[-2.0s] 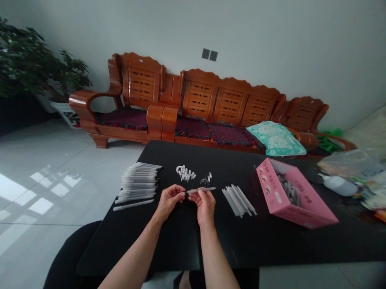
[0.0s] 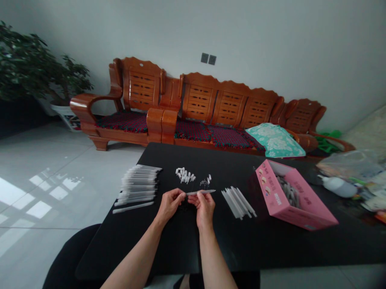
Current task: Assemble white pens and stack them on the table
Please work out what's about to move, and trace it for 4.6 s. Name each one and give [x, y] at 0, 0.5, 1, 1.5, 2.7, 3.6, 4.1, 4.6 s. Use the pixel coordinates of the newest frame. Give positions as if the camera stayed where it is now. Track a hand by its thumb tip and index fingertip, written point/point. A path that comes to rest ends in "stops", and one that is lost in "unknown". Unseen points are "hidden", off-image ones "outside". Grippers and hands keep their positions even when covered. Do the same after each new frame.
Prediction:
small white pen cap: hidden hidden hidden hidden hidden hidden [178, 173] [175, 181]
left hand: [185, 193]/[185, 198] [186, 194]/[186, 196] [186, 196]/[186, 194] [185, 194]/[186, 192] [185, 195]/[184, 200] [181, 181]/[183, 177] [180, 178]/[181, 176] [177, 183]/[177, 179]

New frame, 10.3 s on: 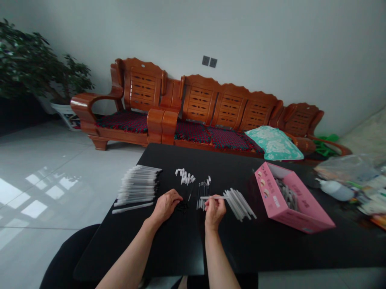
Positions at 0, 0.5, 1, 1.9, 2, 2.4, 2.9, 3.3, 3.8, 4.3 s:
left hand: [178, 200]/[184, 201] [177, 199]/[181, 197] [180, 196]/[183, 194] [187, 192]/[187, 191] [186, 194]/[188, 190] [182, 197]/[186, 197] [180, 195]/[184, 195] [182, 196]/[185, 195] [196, 201]/[196, 185] [178, 189]/[182, 186]

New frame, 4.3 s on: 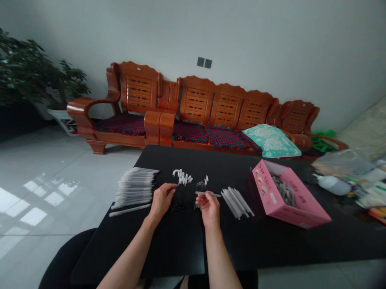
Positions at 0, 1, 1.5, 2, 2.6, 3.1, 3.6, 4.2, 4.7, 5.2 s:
left hand: [175, 190]/[179, 186] [181, 192]/[183, 190] [186, 194]/[186, 194] [187, 194]/[187, 194] [186, 193]/[187, 194] [187, 194]/[186, 189] [187, 194]/[187, 187] [186, 194]/[187, 187] [187, 196]/[187, 186] [185, 192]/[187, 187]
right hand: [206, 193]/[207, 192] [202, 193]/[202, 192] [200, 193]/[201, 193] stops

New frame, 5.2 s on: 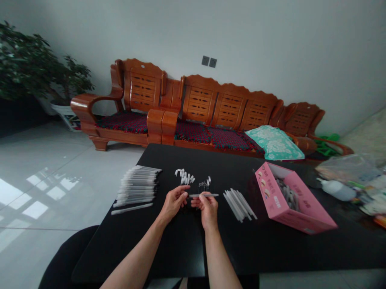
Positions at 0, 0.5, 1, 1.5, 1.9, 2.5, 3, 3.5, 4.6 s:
white pen: [204, 195] [204, 195] [203, 195] [204, 195] [204, 195] [205, 196] [205, 197] [195, 195] [187, 199]
small white pen cap: hidden hidden hidden hidden hidden hidden [182, 178] [177, 184] [181, 187]
left hand: [188, 193]/[190, 187] [189, 194]/[190, 185] [190, 195]/[191, 187] [189, 194]/[190, 186] [187, 194]/[187, 182] [178, 192]/[181, 190] [183, 183]/[185, 180] [179, 186]/[180, 180] [181, 186]/[182, 182]
right hand: [201, 194]/[201, 194] [201, 194]/[201, 194] [201, 195]/[201, 194] [201, 194]/[201, 194] [202, 194]/[203, 194] [204, 197]/[202, 197] [202, 198]/[201, 197] [196, 199]/[192, 194] [188, 202]/[184, 195]

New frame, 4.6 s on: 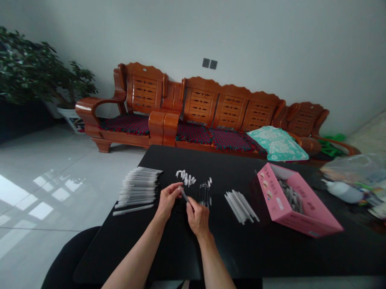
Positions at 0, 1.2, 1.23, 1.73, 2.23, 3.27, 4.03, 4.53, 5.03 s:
white pen: [188, 201] [187, 198] [186, 198] [168, 198] [137, 192] hidden hidden hidden hidden
white pen barrel: hidden hidden hidden hidden hidden [229, 207] [217, 202] [218, 202] [221, 198]
small white pen cap: [181, 189] [179, 187] [178, 187] [153, 190] hidden hidden hidden hidden hidden
left hand: [182, 187]/[183, 183] [181, 189]/[182, 182] [180, 189]/[181, 182] [157, 191]/[156, 186] [125, 190]/[122, 188] [141, 186]/[139, 181] [203, 199]/[200, 195] [195, 197]/[196, 196] [191, 197]/[191, 200]
right hand: [188, 204]/[184, 196] [190, 199]/[185, 203] [189, 199]/[184, 203] [187, 198]/[182, 200] [191, 201]/[187, 202] [231, 210]/[231, 212] [217, 202]/[216, 205] [217, 202]/[216, 204] [219, 198]/[218, 201]

